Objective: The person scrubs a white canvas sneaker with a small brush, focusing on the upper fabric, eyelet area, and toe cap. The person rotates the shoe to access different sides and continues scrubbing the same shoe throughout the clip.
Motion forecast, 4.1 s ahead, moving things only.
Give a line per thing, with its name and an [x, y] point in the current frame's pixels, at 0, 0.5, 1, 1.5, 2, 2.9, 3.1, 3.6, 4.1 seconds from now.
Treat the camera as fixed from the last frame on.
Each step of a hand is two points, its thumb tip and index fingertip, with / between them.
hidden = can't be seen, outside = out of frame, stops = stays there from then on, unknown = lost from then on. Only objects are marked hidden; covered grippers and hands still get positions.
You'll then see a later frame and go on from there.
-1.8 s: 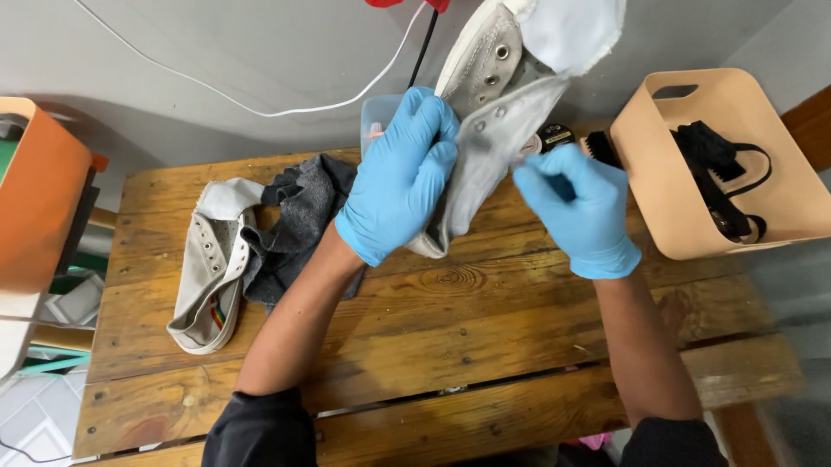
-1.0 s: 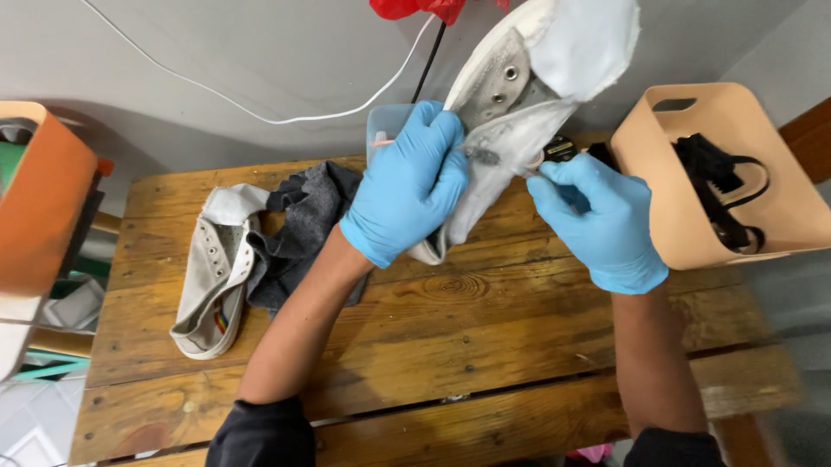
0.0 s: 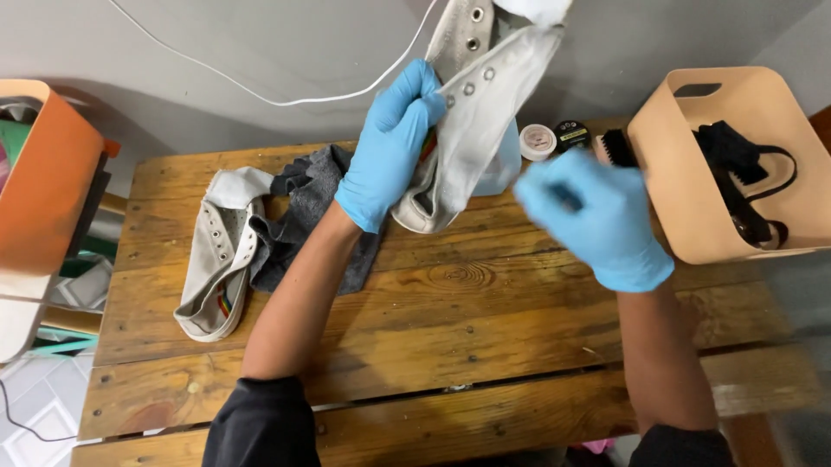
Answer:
white canvas sneaker: [478, 84] [489, 95] [499, 94] [501, 93] [512, 107] [428, 150] [424, 157] [423, 158] [421, 151]
small clear-handled toothbrush: [522, 185] [538, 166] [594, 120] [599, 125] [565, 162] [470, 189] [468, 195] [474, 197] [465, 216]
left hand: [438, 101]/[424, 117] [449, 93]/[440, 125] [439, 111]/[427, 132] [439, 111]/[432, 129] [435, 131]/[438, 148] [405, 179]/[402, 188] [403, 181]/[403, 189] [402, 181]/[404, 188] [408, 178]/[405, 181]
right hand: [532, 171]/[534, 186] [541, 165]/[557, 177] [614, 128]/[620, 148] [620, 127]/[629, 146] [578, 162]/[592, 170] [481, 193]/[481, 188] [484, 195]/[479, 192] [488, 201]/[488, 199] [475, 214]/[475, 213]

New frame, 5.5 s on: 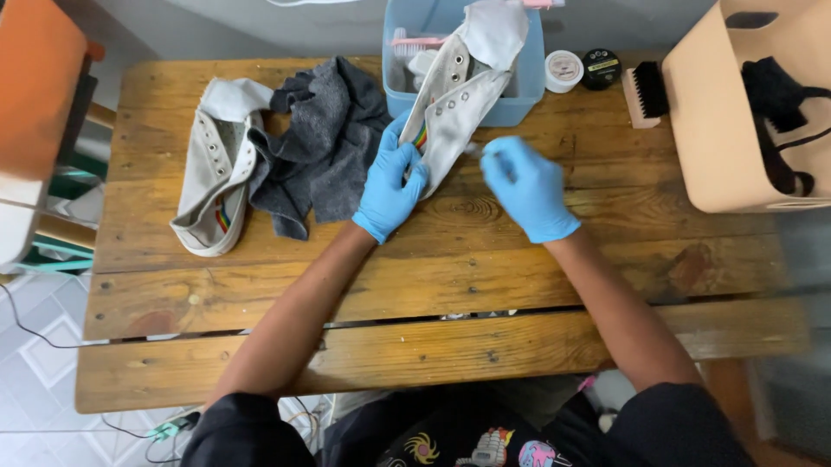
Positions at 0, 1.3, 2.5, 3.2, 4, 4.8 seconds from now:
small clear-handled toothbrush: [478, 150] [489, 157] [458, 185] [480, 159] [495, 138] [479, 162]
left hand: [426, 163]/[418, 166] [404, 152]/[397, 152] [401, 134]/[410, 141] [411, 143]/[422, 146] [410, 145]/[419, 152] [401, 145]/[411, 154]
right hand: [491, 154]/[491, 152] [508, 162]/[508, 155] [470, 189]/[481, 197] [491, 161]/[497, 176] [514, 150]/[524, 155] [490, 163]/[499, 171]

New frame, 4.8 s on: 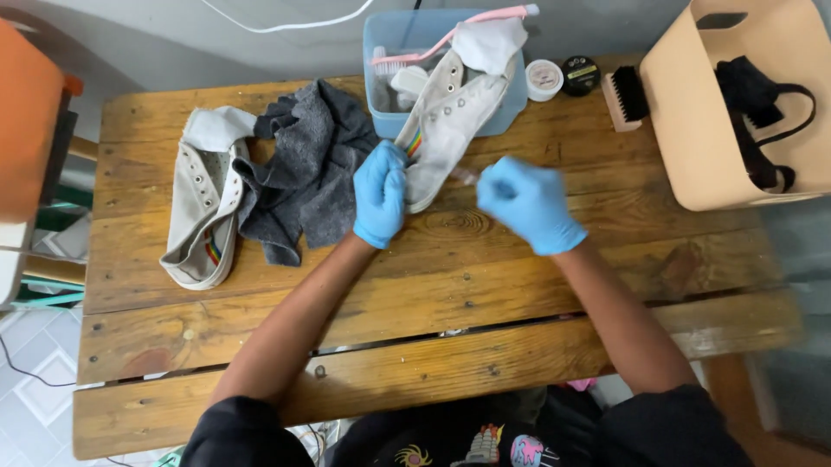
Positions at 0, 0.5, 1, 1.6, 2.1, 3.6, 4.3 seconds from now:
small clear-handled toothbrush: [471, 178] [477, 164] [493, 153] [491, 158] [489, 154] [487, 144] [519, 92]
left hand: [393, 169]/[404, 176] [392, 159]/[401, 170] [410, 174]/[415, 180] [407, 178]/[416, 179] [413, 176]/[418, 179] [364, 148]/[373, 159] [369, 136]/[377, 146]
right hand: [482, 178]/[492, 186] [488, 171]/[498, 177] [509, 158]/[515, 162] [504, 155]/[515, 167] [507, 147]/[516, 164] [503, 154]/[503, 151] [523, 100]/[537, 108]

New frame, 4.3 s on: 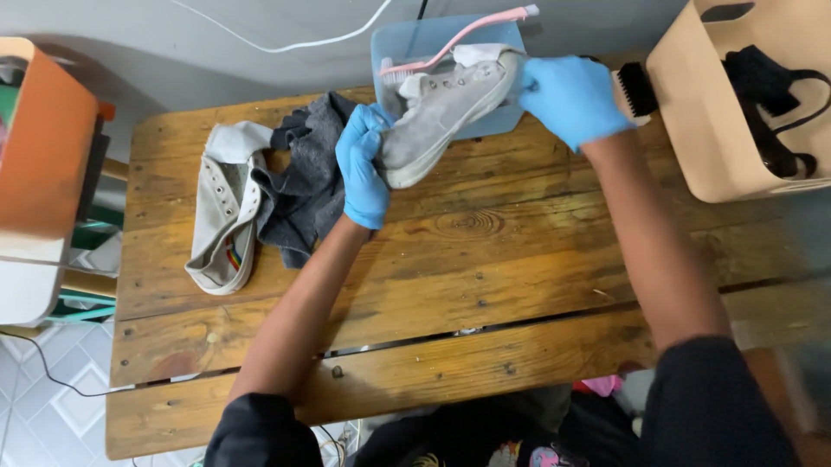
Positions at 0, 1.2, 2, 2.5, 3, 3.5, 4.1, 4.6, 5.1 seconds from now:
white canvas sneaker: [444, 112] [444, 98] [454, 122] stops
small clear-handled toothbrush: [522, 86] [550, 67] [465, 148] [470, 148] [463, 155] [484, 136] [469, 145] [462, 162] [465, 150]
left hand: [376, 129]/[383, 139] [398, 113]/[401, 117] [399, 123]/[414, 140] [409, 138]/[425, 150] [407, 133]/[428, 148] [406, 121]/[423, 134] [412, 121]/[423, 138] [415, 131]/[427, 145] [414, 132]/[427, 147]
right hand: [526, 93]/[540, 100] [566, 77]/[574, 86] [478, 148]/[481, 150] [486, 140]/[490, 151] [483, 151]/[490, 166] [496, 137]/[505, 137] [481, 145]/[485, 148] [478, 159]/[487, 167] [478, 150]/[489, 154]

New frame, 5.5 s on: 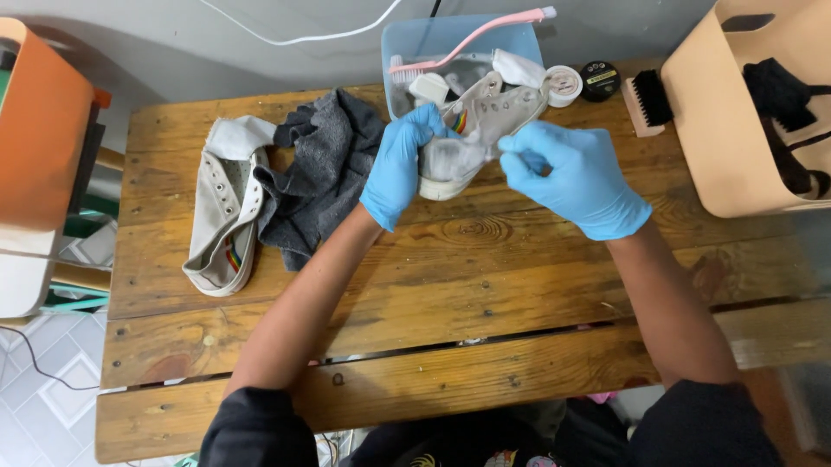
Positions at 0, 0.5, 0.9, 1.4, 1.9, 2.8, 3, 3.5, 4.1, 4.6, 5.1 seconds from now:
white canvas sneaker: [479, 123] [479, 124] [479, 122] [472, 124] [470, 118] [474, 120] [475, 122] [465, 124] [471, 126] [453, 115] [450, 120]
small clear-handled toothbrush: [493, 148] [482, 166] [480, 166] [498, 147] [498, 127] [516, 122] [513, 128] [473, 157] [490, 153] [490, 136] [485, 141]
left hand: [434, 128]/[445, 142] [430, 130]/[446, 147] [433, 128]/[446, 144] [427, 128]/[438, 136] [411, 113]/[422, 134] [412, 122]/[442, 131] [414, 128]/[432, 155] [397, 106]/[414, 151] [414, 129]/[416, 164] [407, 156]/[411, 183] [408, 160]/[412, 171]
right hand: [505, 151]/[518, 157] [497, 163]/[508, 177] [499, 164]/[510, 176] [513, 148]/[524, 151] [516, 133]/[524, 136] [540, 125]/[543, 132] [537, 130]/[545, 149] [494, 164]/[502, 179] [499, 159]/[520, 172] [507, 140]/[521, 158] [506, 144]/[512, 160]

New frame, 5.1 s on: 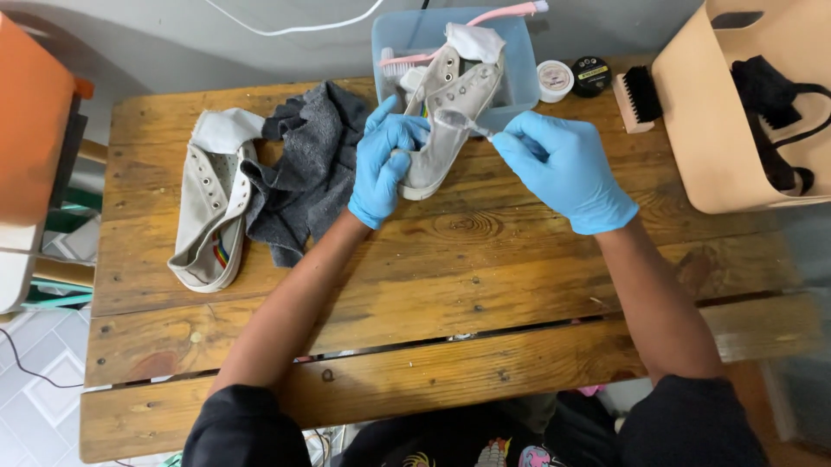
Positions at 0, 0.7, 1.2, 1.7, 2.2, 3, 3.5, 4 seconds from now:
small clear-handled toothbrush: [482, 131] [456, 164] [454, 173] [465, 153] [464, 151] [452, 166] [452, 169] [453, 175]
left hand: [404, 150]/[409, 161] [402, 116]/[426, 119] [409, 115]/[431, 122] [403, 120]/[425, 117] [404, 114]/[430, 122] [399, 115]/[423, 122] [404, 119]/[431, 129] [407, 118]/[430, 115]
right hand: [503, 135]/[509, 151] [471, 160]/[474, 170] [472, 173]/[484, 191] [479, 159]/[494, 185] [483, 153]/[505, 179] [462, 162]/[484, 179] [466, 162]/[489, 181] [473, 169]/[503, 184]

